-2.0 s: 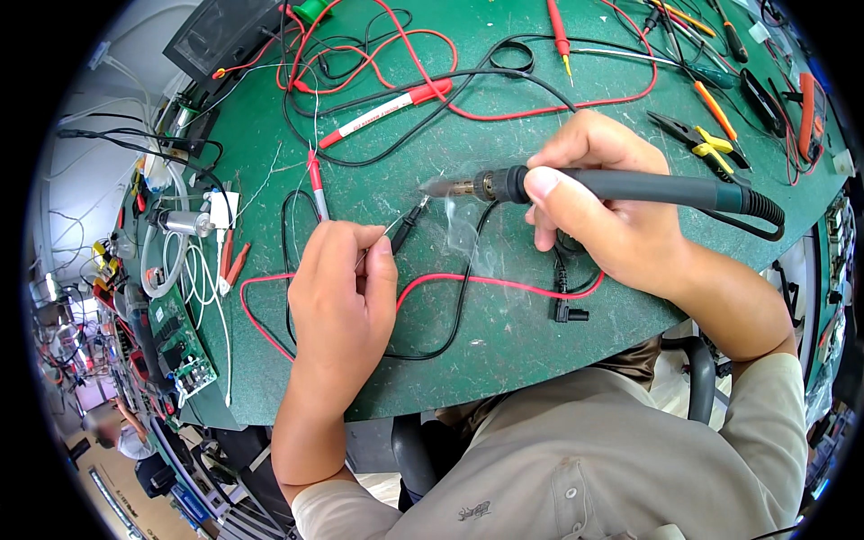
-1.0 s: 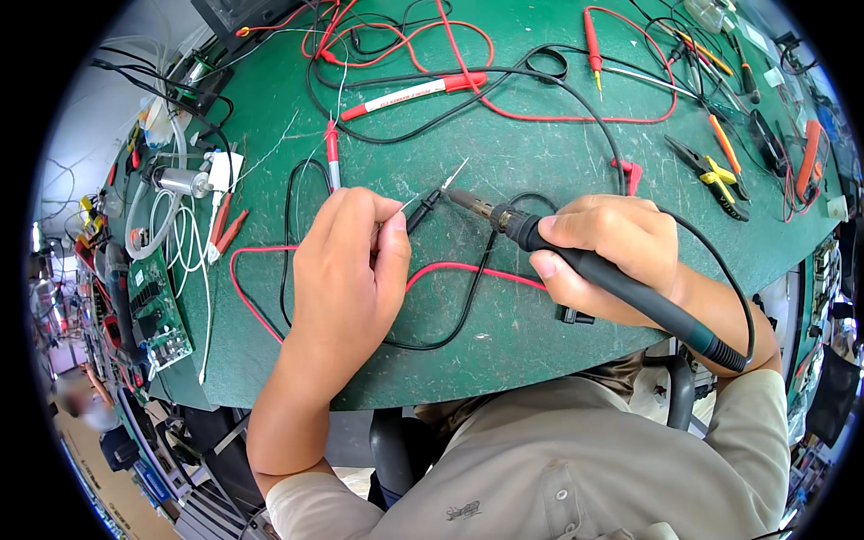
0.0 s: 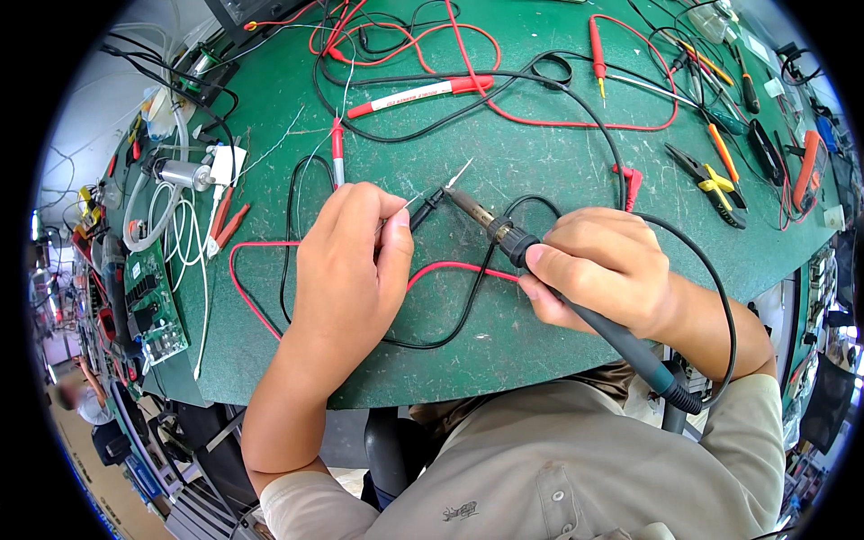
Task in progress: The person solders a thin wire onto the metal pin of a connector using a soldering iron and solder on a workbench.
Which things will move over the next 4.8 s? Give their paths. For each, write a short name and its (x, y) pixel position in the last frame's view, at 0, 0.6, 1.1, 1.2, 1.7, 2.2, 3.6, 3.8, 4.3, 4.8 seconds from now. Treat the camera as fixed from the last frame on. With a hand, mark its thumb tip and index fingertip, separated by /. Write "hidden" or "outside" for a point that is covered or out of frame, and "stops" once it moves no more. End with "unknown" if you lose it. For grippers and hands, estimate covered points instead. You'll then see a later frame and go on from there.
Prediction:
soldering iron: (581, 310) (624, 192) (626, 182) (627, 180) (623, 180) (617, 183) (602, 262) (602, 262) (604, 263) (631, 213)
thin silver solder wire: (408, 204) (420, 201) (406, 200) (404, 202) (408, 204) (410, 212) (415, 213) (416, 214) (415, 213) (423, 194)
left hand: (397, 220)/(391, 218) (407, 213)/(404, 206) (399, 212)/(396, 210) (394, 215)/(390, 216) (393, 218)/(390, 219) (396, 222)/(395, 221) (402, 223)/(400, 225) (404, 224)/(401, 226) (404, 224)/(401, 225) (410, 208)/(410, 199)
right hand: (528, 279)/(540, 262) (573, 181)/(578, 188) (577, 167)/(578, 172) (580, 164)/(580, 168) (569, 166)/(575, 178) (561, 170)/(568, 183) (542, 247)/(552, 227) (546, 246)/(554, 228) (549, 243)/(555, 223) (571, 199)/(581, 183)

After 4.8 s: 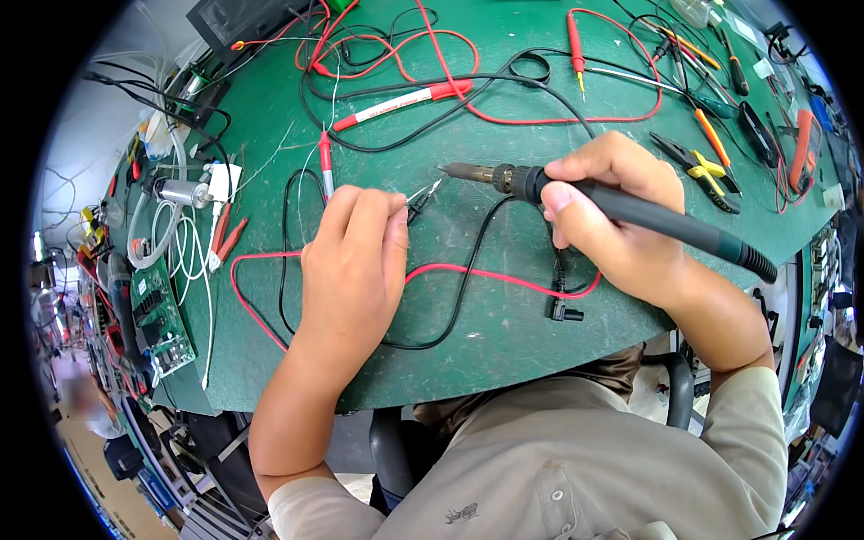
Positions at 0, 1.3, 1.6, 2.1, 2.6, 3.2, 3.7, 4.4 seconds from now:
soldering iron: (612, 204) (630, 197) (628, 203) (623, 204) stops
thin silver solder wire: (409, 200) (401, 230) (411, 219) (408, 210) (417, 210) (418, 211) (421, 206) (407, 222)
left hand: (397, 213)/(397, 205) (388, 239)/(385, 237) (405, 229)/(394, 243) (403, 219)/(395, 231) (412, 220)/(404, 226) (413, 222)/(405, 227) (415, 218)/(407, 221) (392, 228)/(386, 239)
right hand: (550, 194)/(559, 178) (566, 176)/(572, 167) (562, 182)/(568, 175) (549, 187)/(560, 187) (542, 186)/(557, 187) unknown

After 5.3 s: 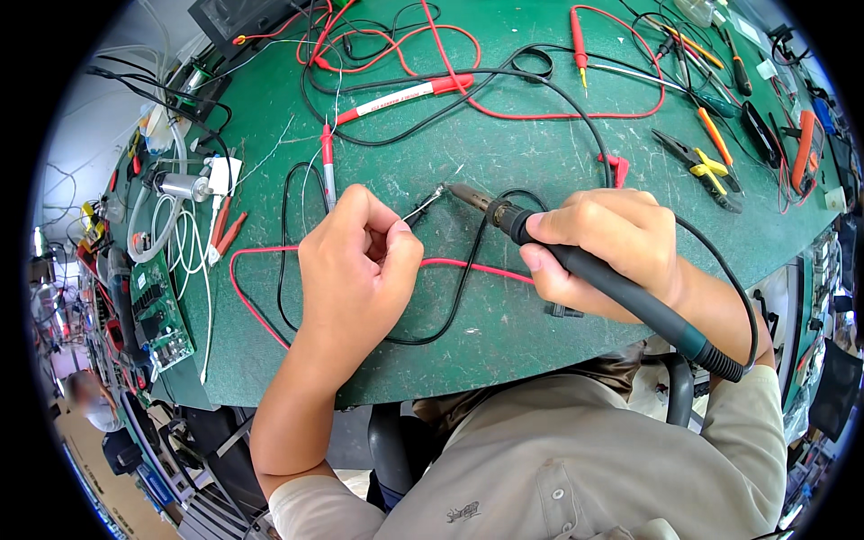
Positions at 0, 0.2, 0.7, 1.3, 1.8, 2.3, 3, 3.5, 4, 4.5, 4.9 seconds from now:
soldering iron: (597, 273) (598, 271) (621, 233) (617, 231) (611, 237) (607, 243) (609, 256) (630, 231) (624, 241) (622, 243) (619, 254)
thin silver solder wire: (406, 217) (408, 216) (414, 206) (416, 203) (421, 198) (408, 204) (408, 213) (407, 209) (403, 208) (408, 200) (415, 204)
black test probe with metal pin: (413, 219) (414, 218) (420, 210) (422, 207) (427, 202) (419, 210) (416, 217) (418, 213) (416, 215) (420, 210) (423, 209)
left hand: (396, 228)/(386, 238) (397, 230)/(387, 236) (404, 216)/(393, 228) (411, 210)/(395, 222) (414, 217)/(400, 215) (403, 213)/(391, 223) (400, 218)/(390, 233) (403, 218)/(388, 232) (397, 216)/(382, 234) (408, 211)/(390, 228) (415, 213)/(395, 229)
right hand: (535, 248)/(548, 233) (537, 246)/(549, 228) (547, 216)/(565, 202) (535, 212)/(557, 204) (534, 221)/(550, 205) (536, 231)/(545, 208) (544, 230)/(549, 206) (554, 207)/(569, 189) (546, 216)/(554, 195) (539, 218)/(550, 200) (537, 229)/(544, 207)

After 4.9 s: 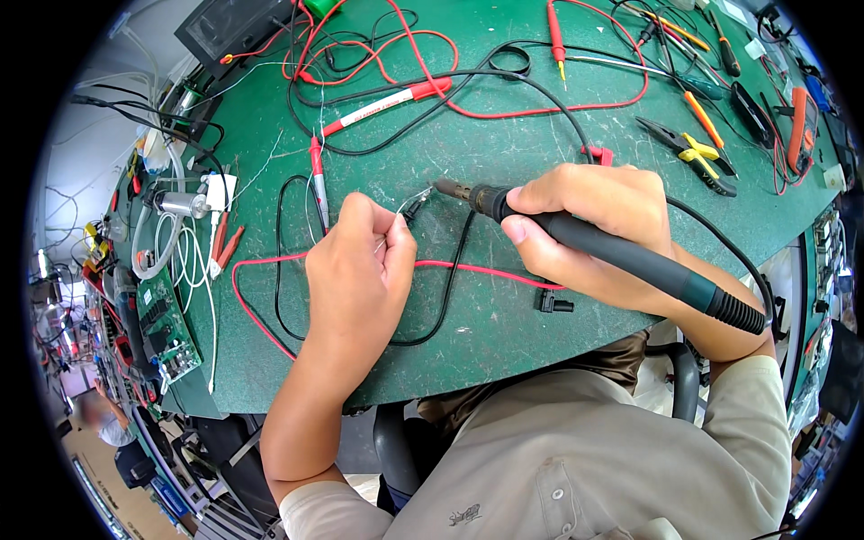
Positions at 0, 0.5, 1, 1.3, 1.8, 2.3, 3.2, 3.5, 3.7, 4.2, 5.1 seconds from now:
thin silver solder wire: (401, 209) (402, 210) (400, 208) (397, 215) (398, 212) (398, 211) (396, 211) (389, 220) (386, 219) (392, 214) (397, 207)
left hand: (401, 218)/(383, 234) (401, 218)/(385, 233) (399, 220)/(385, 232) (393, 227)/(382, 236) (398, 223)/(382, 234) (397, 220)/(381, 231) (396, 220)/(382, 231) (385, 229)/(380, 227) (379, 233)/(376, 221) (381, 233)/(380, 222) (382, 229)/(383, 215)
right hand: (517, 226)/(521, 204) (513, 234)/(519, 209) (526, 225)/(532, 201) (530, 217)/(539, 193) (520, 229)/(526, 205) (513, 234)/(516, 212) (528, 228)/(538, 199) (525, 228)/(534, 200) (520, 232)/(526, 207) (515, 232)/(520, 211) (509, 240)/(514, 216)

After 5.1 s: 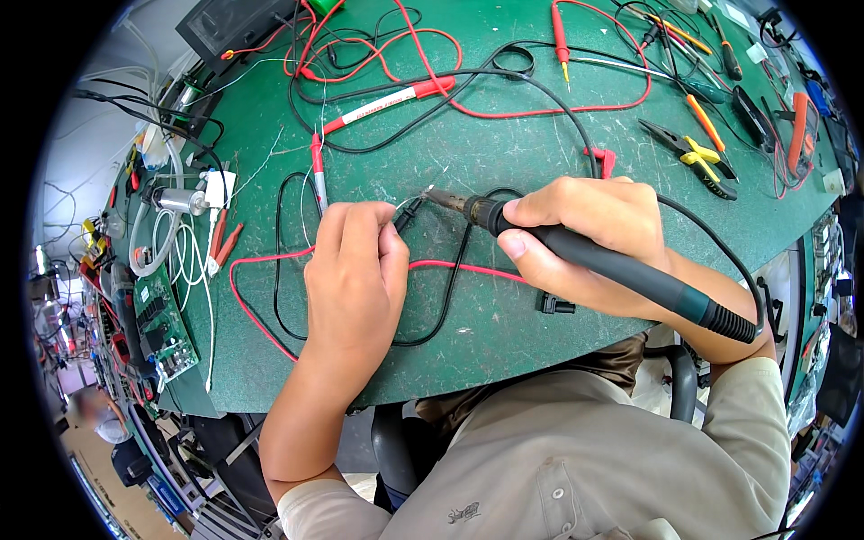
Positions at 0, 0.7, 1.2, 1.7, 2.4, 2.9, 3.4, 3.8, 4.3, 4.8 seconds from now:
soldering iron: (591, 256) (598, 250) (600, 245) (598, 255) (587, 259) (585, 259) (583, 256) (590, 254) (582, 255) (608, 230)
right hand: (511, 240)/(517, 217) (520, 236)/(530, 209) (523, 235)/(531, 205) (513, 232)/(528, 212) (504, 242)/(511, 213) (500, 244)/(510, 212) (496, 248)/(508, 213) (501, 245)/(514, 210) (495, 248)/(507, 214) (523, 219)/(540, 183)

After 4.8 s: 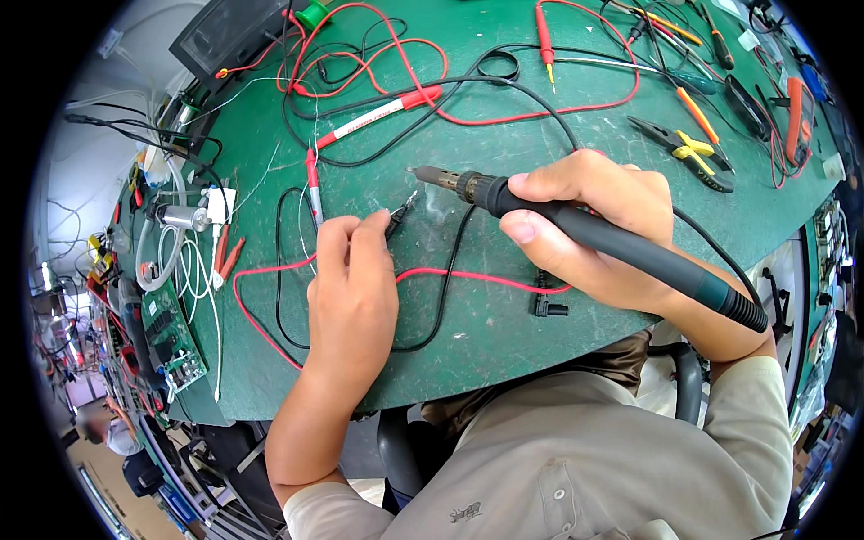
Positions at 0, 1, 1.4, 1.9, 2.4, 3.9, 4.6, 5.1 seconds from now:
soldering iron: (593, 232) (594, 227) (595, 225) (601, 221) (600, 221) (610, 215) (605, 213) (599, 224)
thin silver solder wire: (394, 212) (389, 220) (389, 222) (390, 221) (368, 209) (381, 222) (381, 214) (389, 218)

